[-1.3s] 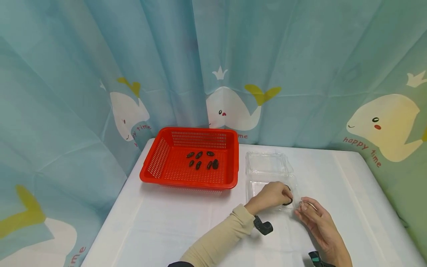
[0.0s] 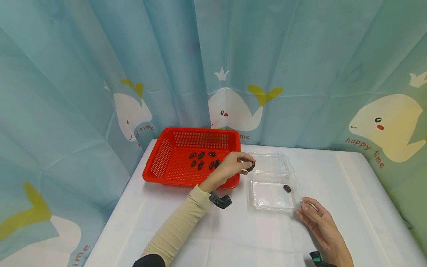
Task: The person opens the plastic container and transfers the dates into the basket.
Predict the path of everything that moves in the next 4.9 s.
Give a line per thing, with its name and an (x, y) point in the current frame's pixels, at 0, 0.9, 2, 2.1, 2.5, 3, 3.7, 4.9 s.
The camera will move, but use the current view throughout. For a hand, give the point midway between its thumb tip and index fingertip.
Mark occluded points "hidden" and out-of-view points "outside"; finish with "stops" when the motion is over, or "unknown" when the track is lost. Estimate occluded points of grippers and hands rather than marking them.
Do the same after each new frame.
dark date: (251, 167) (219, 156) (196, 153) (197, 154) (199, 155) (199, 157) (205, 158) (205, 158)
left hand: (254, 164) (218, 153) (196, 150) (196, 151) (197, 153) (198, 153) (203, 145) (242, 162)

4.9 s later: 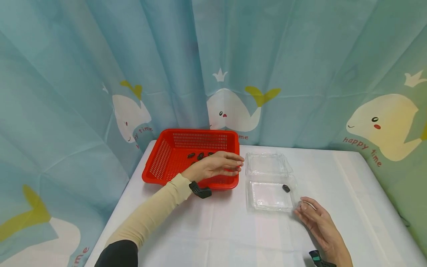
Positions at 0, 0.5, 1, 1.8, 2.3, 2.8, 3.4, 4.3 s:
left hand: (241, 163) (262, 178) (277, 198) (286, 194) (284, 194) (289, 194) (290, 190) (293, 197)

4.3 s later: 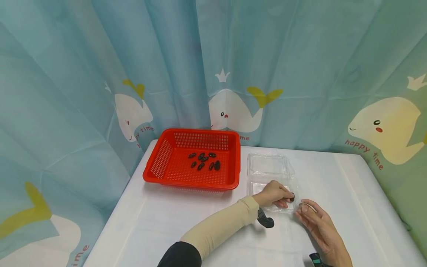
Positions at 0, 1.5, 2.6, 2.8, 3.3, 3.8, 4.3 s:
dark date: (292, 197) (271, 187) (221, 162) (210, 158) (200, 164) (188, 162) (185, 161)
left hand: (294, 199) (272, 186) (221, 160) (210, 158) (199, 164) (189, 161) (185, 159)

